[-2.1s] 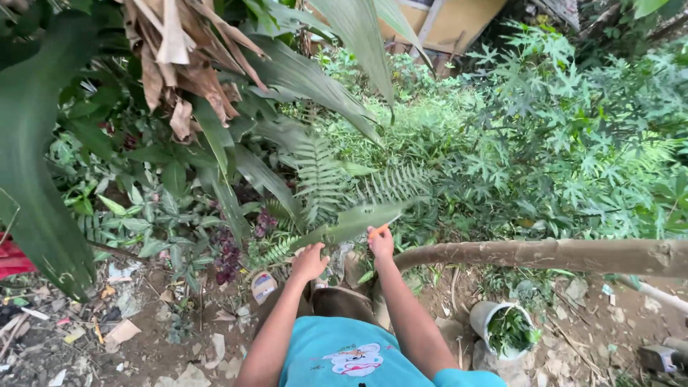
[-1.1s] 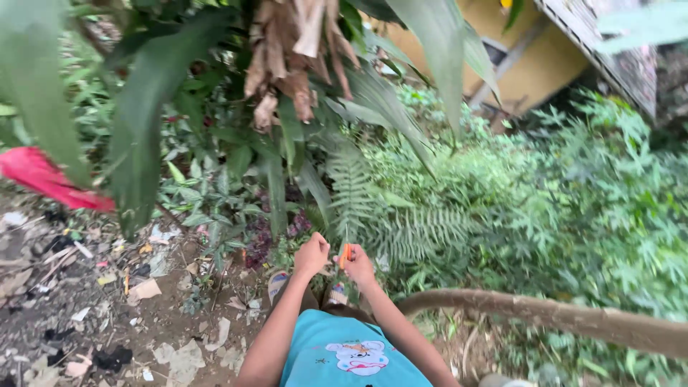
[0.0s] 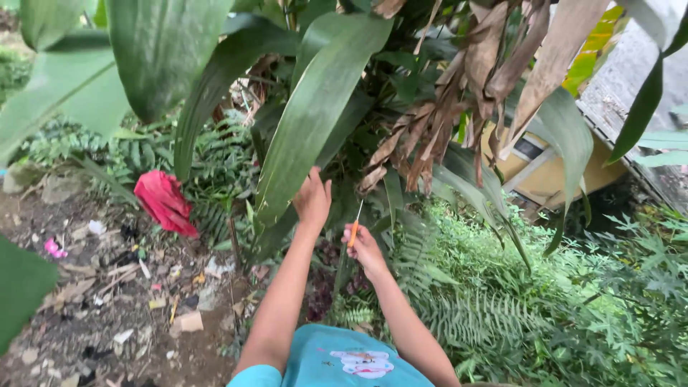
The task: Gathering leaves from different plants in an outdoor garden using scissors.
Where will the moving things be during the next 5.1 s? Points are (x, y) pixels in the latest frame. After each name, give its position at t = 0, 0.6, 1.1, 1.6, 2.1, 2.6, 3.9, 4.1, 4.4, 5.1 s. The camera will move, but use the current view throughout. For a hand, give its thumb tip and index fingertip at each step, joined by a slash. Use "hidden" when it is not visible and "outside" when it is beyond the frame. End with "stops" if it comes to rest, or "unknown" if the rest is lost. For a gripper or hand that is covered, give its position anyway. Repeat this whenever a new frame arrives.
orange-handled scissors: (354, 231) (369, 179) (358, 156) (357, 149) (353, 145) (351, 146) (347, 143) (350, 147) (347, 147) (359, 177)
long dark green leaf: (342, 131) (344, 156) (331, 156) (334, 153) (329, 158) (328, 163) (326, 168) (331, 176) (327, 175) (332, 198)
left hand: (329, 178)/(316, 165) (319, 198)/(314, 187) (313, 194)/(310, 192) (312, 193)/(309, 193) (314, 199)/(312, 199) (313, 202)/(311, 202) (316, 203)/(314, 202) (317, 208)/(316, 203) (313, 209)/(312, 209) (317, 239)/(313, 238)
right hand: (347, 230)/(345, 226) (363, 178)/(362, 179) (351, 152)/(351, 161) (350, 145)/(348, 152) (345, 141)/(348, 149) (342, 142)/(345, 150) (341, 140)/(347, 151) (345, 143)/(347, 151) (341, 140)/(346, 150) (346, 179)/(356, 185)

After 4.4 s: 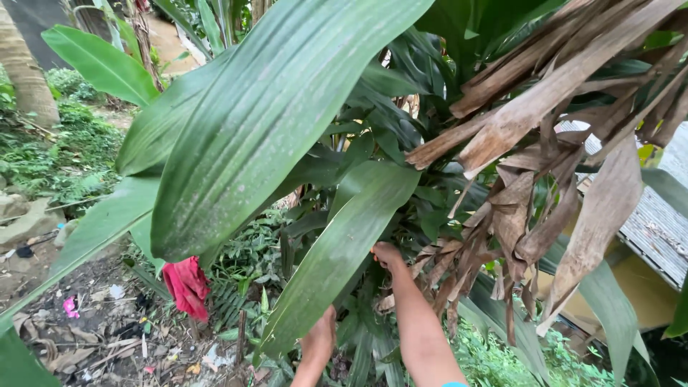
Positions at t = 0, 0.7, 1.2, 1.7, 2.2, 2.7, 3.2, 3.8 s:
orange-handled scissors: (373, 250) (381, 284) outside outside outside outside (432, 345) (411, 306)
long dark green leaf: (350, 282) (352, 305) outside outside outside hidden hidden hidden
left hand: (332, 314)/(330, 313) (330, 350)/(327, 348) outside outside outside outside (413, 342)/(409, 333) (337, 236)/(334, 230)
right hand: (368, 243)/(372, 253) (369, 285)/(377, 292) outside outside outside outside (418, 353)/(417, 333) (397, 307)/(397, 291)

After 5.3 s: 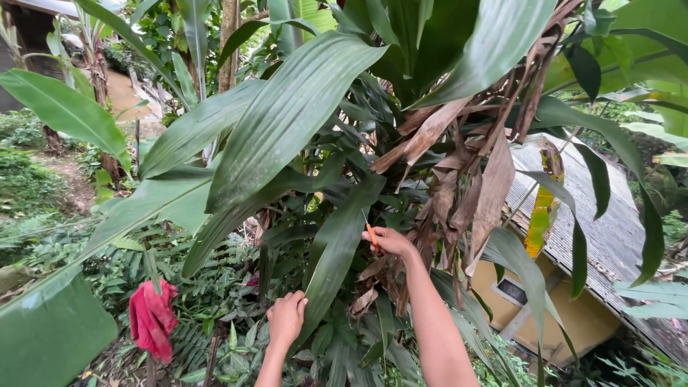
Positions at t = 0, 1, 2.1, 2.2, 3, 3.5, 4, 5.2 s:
orange-handled scissors: (371, 232) (366, 225) (363, 223) (363, 221) (361, 223) (363, 221) (363, 219) outside
long glossy green leaf: (335, 253) (331, 253) (293, 280) (294, 278) (293, 281) (290, 276) (281, 280) outside
left hand: (305, 300)/(302, 299) (301, 298)/(299, 295) (334, 223)/(336, 218) (335, 222)/(337, 217) (335, 224)/(336, 217) (333, 222)/(336, 215) (331, 223)/(336, 218) (353, 384)/(347, 374)
right hand: (363, 233)/(366, 239) (357, 226)/(366, 234) (353, 223)/(357, 233) (353, 222)/(358, 232) (351, 220)/(357, 233) (351, 221)/(357, 231) (355, 216)/(356, 227) outside

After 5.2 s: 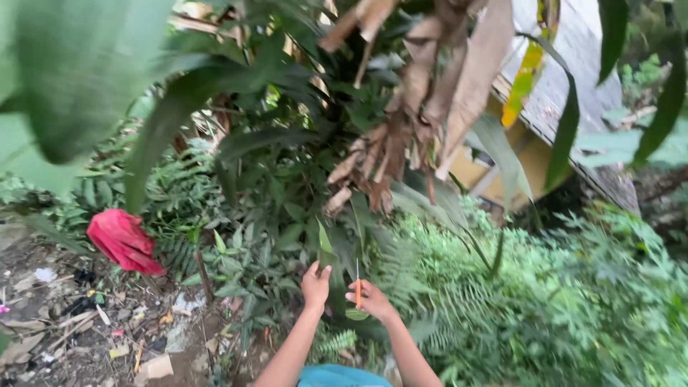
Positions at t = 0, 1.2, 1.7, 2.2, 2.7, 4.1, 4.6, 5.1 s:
orange-handled scissors: (358, 289) (419, 376) outside (403, 365) (395, 335) (376, 322) (369, 320) (378, 305)
long glossy green leaf: (335, 282) (384, 338) stops
green fern frond: (400, 274) (400, 274) (400, 274) (400, 274) (400, 274) (374, 273) (370, 274) (368, 266)
left hand: (329, 264)/(322, 256) (395, 351)/(379, 337) (385, 351)/(375, 343) (392, 327)/(391, 323) (406, 315)/(407, 309) (372, 293)/(370, 293) (372, 293)/(371, 294) (365, 271)/(364, 271)
right hand: (346, 294)/(349, 287) (408, 372)/(413, 375) (415, 383)/outside (396, 359)/(402, 366) (388, 334)/(397, 340) (372, 326)/(381, 325) (365, 324)/(373, 323) (372, 307)/(384, 308)

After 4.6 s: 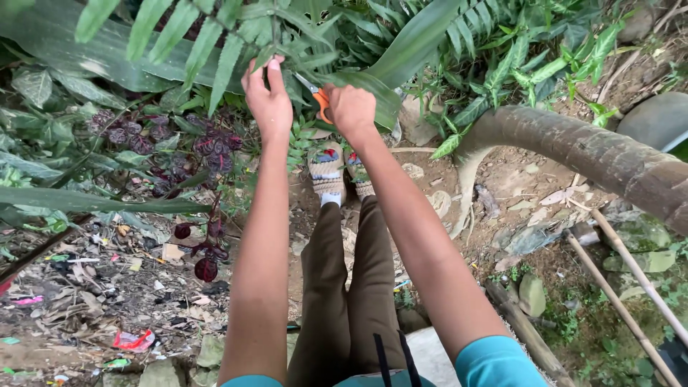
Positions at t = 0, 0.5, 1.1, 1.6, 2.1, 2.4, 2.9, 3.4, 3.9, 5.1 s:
orange-handled scissors: (319, 97) (316, 50) (302, 54) (311, 45) (301, 53) (302, 68) (351, 144) (432, 255) (495, 302) outside
green fern frond: (220, 27) outside outside outside outside outside outside (434, 66) (434, 66) hidden
left hand: (273, 63)/(277, 59) (205, 21)/(204, 17) (235, 5)/(236, 3) (234, 0)/outside (252, 2)/(252, 1) (272, 7)/(272, 6) (321, 72)/(314, 75) (385, 213)/(384, 183) (433, 289)/(429, 265) outside
right hand: (316, 113)/(331, 93) (305, 70)/(333, 42) (305, 49)/(310, 40) (303, 67)/(328, 41) (303, 53)/(309, 40) (307, 65)/(318, 66) (354, 154)/(363, 139) (432, 268)/(438, 244) (471, 326)/(497, 295) outside

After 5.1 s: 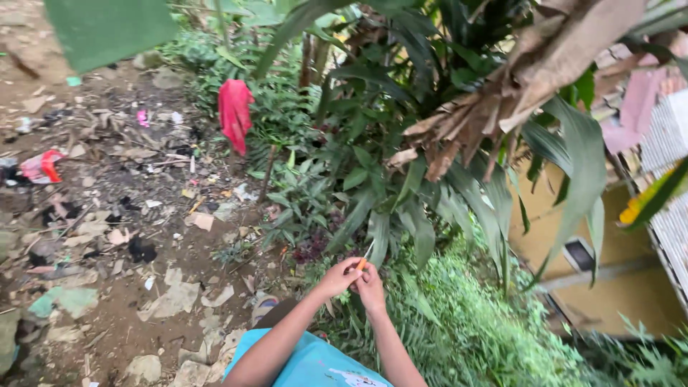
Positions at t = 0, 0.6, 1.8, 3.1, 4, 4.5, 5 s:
orange-handled scissors: (363, 260) (318, 200) (286, 77) (250, 84) (249, 54) (252, 48) (248, 44)
broad banana leaf: hidden outside (278, 25) (284, 38) (255, 27) (246, 23) (240, 23)
left hand: (360, 272)/(363, 259) (309, 168)/(300, 143) (239, 73)/(231, 66) (268, 47)/(259, 41) (229, 41)/(232, 35) (221, 34)/(227, 33) (218, 31)/(222, 31)
right hand: (354, 270)/(355, 261) (311, 204)/(311, 195) (272, 72)/(287, 71) (238, 84)/(248, 81) (241, 46)/(246, 64) (242, 42)/(247, 58) (238, 37)/(245, 52)

